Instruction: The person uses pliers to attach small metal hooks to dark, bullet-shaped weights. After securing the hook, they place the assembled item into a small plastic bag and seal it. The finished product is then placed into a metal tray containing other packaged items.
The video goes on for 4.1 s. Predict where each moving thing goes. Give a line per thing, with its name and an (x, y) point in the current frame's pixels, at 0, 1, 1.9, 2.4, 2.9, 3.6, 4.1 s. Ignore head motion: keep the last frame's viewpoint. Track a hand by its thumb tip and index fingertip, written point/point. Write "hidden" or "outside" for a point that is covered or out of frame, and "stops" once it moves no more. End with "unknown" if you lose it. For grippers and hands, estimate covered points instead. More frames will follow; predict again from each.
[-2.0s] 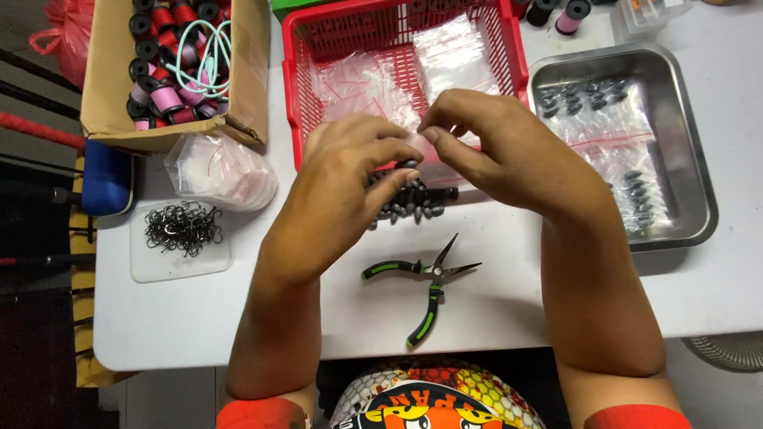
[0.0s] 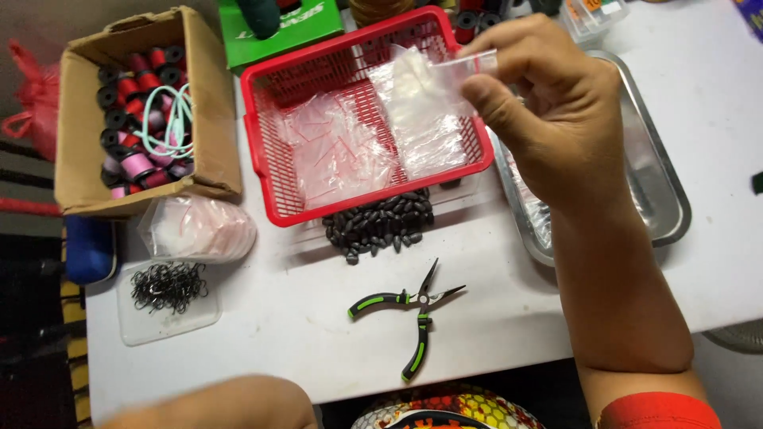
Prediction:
small clear zip bag: (455, 83) (404, 129) (432, 102) (426, 76) (451, 73) (439, 70) (591, 69)
dark bullet-shaped weight: hidden (378, 185) (356, 184) (339, 174) (352, 175) (373, 160) hidden
left hand: (548, 129)/(556, 77) (389, 198)/(393, 171) (365, 196)/(372, 170) (346, 184)/(357, 169) (361, 185)/(356, 172) (379, 169)/(379, 149) (506, 284)/(485, 190)
right hand: (463, 86)/(472, 90) (430, 149)/(429, 106) (489, 104)/(415, 122) (446, 119)/(415, 103) (458, 116)/(428, 82) (438, 116)/(410, 98) (637, 164)/(596, 22)

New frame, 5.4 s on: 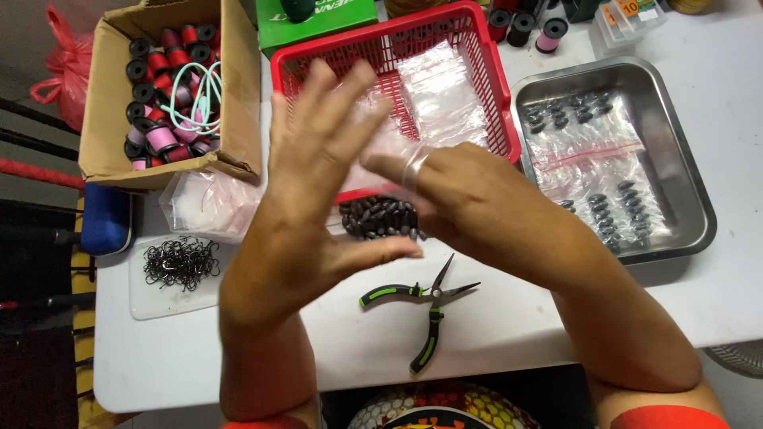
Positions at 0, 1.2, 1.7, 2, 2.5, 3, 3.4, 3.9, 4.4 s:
small clear zip bag: (384, 161) (389, 164) (432, 178) (432, 178) (441, 184) (456, 155) (415, 123) (417, 147) (413, 120)
dark bullet-shaped weight: hidden (527, 144) (529, 110) (501, 116) (444, 190) hidden hidden hidden (417, 135)
left hand: (433, 252)/(383, 104) (409, 191)/(408, 119) (410, 130)/(479, 145) (410, 136)/(478, 155) (413, 131)/(473, 156) (471, 180)/(474, 167) (439, 154)/(437, 129) (392, 138)/(407, 125) (394, 128)/(399, 126)
right hand: (420, 208)/(370, 162) (506, 152)/(504, 128) (513, 119)/(528, 98) (493, 128)/(501, 108) (447, 165)/(440, 149) (474, 153)/(477, 142) (443, 149)/(449, 135) (448, 129)/(442, 121) (436, 112)/(433, 113)

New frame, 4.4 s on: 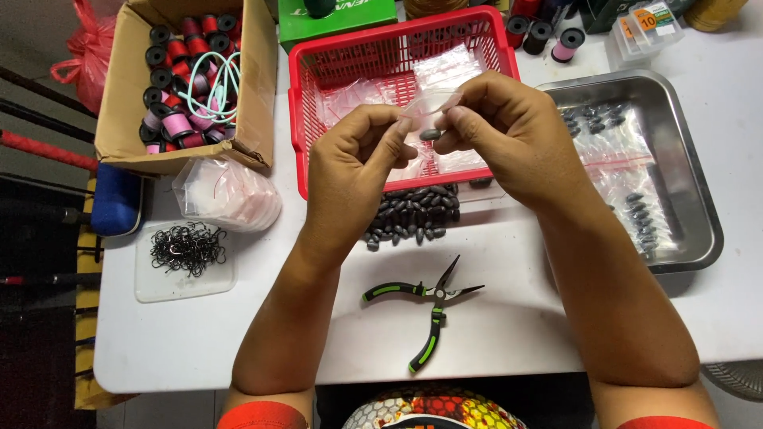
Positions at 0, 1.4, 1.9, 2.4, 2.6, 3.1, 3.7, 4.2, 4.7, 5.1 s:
dark bullet-shaped weight: (430, 135) (424, 140) (422, 148) (421, 147) (419, 133) hidden hidden hidden hidden hidden
left hand: (409, 126)/(413, 124) (407, 127)/(414, 136) (402, 125)/(412, 130) (400, 124)/(409, 126) (401, 121)/(413, 123) (419, 142)/(421, 132) (400, 128)/(413, 118) (402, 132)/(414, 131) (415, 143)/(428, 133) (416, 140)/(427, 135)
right hand: (450, 113)/(447, 114) (442, 118)/(437, 121) (445, 112)/(436, 119) (444, 109)/(435, 118) (442, 109)/(435, 119) (425, 138)/(425, 128) (438, 117)/(424, 116) (434, 120)/(425, 124) (427, 136)/(425, 129) (430, 132)/(428, 131)

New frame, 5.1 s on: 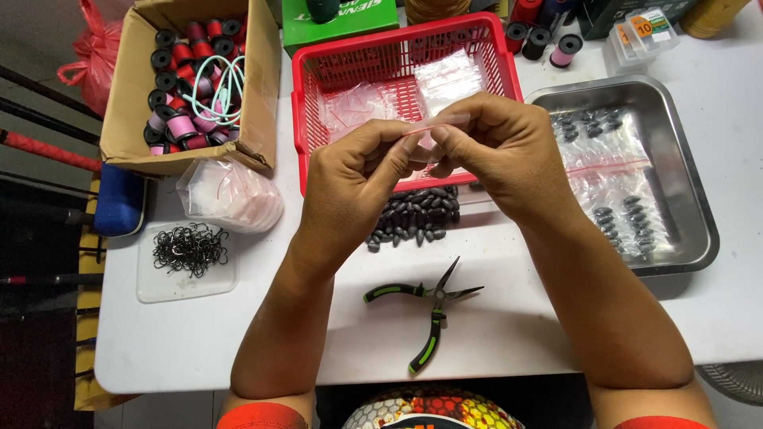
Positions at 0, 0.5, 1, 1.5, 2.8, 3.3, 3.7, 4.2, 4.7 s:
small clear zip bag: (432, 131) (431, 131) (427, 131) (425, 131) (440, 126) (431, 145) (430, 149) (431, 153) (434, 155)
dark bullet-shaped weight: hidden hidden hidden hidden (450, 137) (434, 166) (432, 169) (430, 174) (433, 178)
left hand: (418, 141)/(428, 137) (416, 140)/(426, 132) (409, 139)/(421, 128) (405, 136)/(418, 128) (415, 145)/(420, 128) (414, 141)/(412, 138) (419, 149)/(416, 151) (415, 150)/(415, 152) (413, 153)/(421, 143)
right hand: (431, 133)/(430, 132) (438, 129)/(427, 124) (441, 128)/(424, 123) (445, 126)/(424, 120) (459, 114)/(446, 107) (429, 143)/(426, 132) (430, 143)/(428, 135) (431, 148)/(426, 142) (441, 142)/(429, 141)

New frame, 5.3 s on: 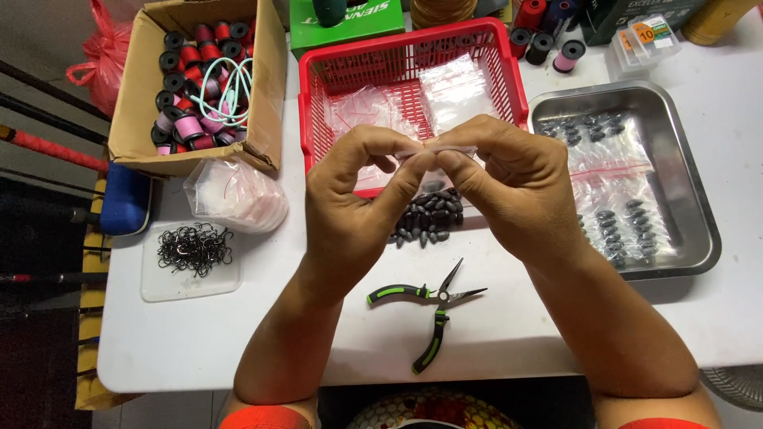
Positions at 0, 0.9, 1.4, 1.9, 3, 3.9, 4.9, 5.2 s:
small clear zip bag: (436, 161) (449, 179) (448, 189) (458, 198) (455, 191) (485, 203) (484, 205) (492, 205)
left hand: (424, 162)/(416, 160) (423, 184)/(428, 172) (411, 191)/(416, 178) (439, 204)/(432, 192) (417, 188)/(430, 172) (463, 230)/(453, 151) (477, 245)/(467, 189) (479, 217)/(471, 205)
right hand: (440, 161)/(430, 153) (461, 178)/(450, 163) (470, 185)/(444, 167) (462, 200)/(449, 174) (473, 180)/(458, 158) (486, 200)/(481, 197) (488, 206)/(484, 202) (482, 216)/(490, 203)

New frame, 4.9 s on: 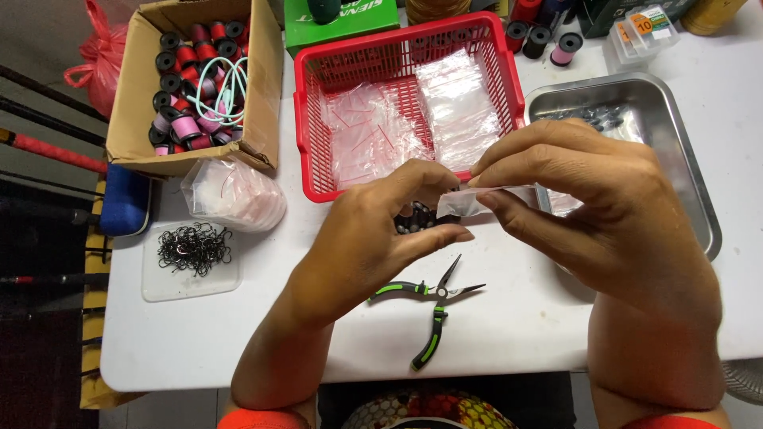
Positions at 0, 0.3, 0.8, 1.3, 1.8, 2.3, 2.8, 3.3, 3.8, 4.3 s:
small clear zip bag: (475, 200) (483, 200) (478, 209) (476, 210) (487, 196) (503, 180) (488, 177) (489, 179) (496, 176) (491, 197)
left hand: (470, 240)/(459, 185) (471, 212)/(463, 200) (454, 213)/(452, 200) (465, 214)/(454, 201) (389, 152)/(386, 160) (394, 182)/(392, 184) (384, 175)/(381, 179) stops
right hand: (479, 201)/(475, 197) (472, 211)/(480, 198) (472, 218)/(475, 189) (462, 204)/(480, 208) (491, 185)/(504, 205) (494, 184)/(492, 175) (471, 183)/(478, 179) (468, 188)/(471, 176) (477, 183)/(471, 174) (474, 211)/(468, 193)

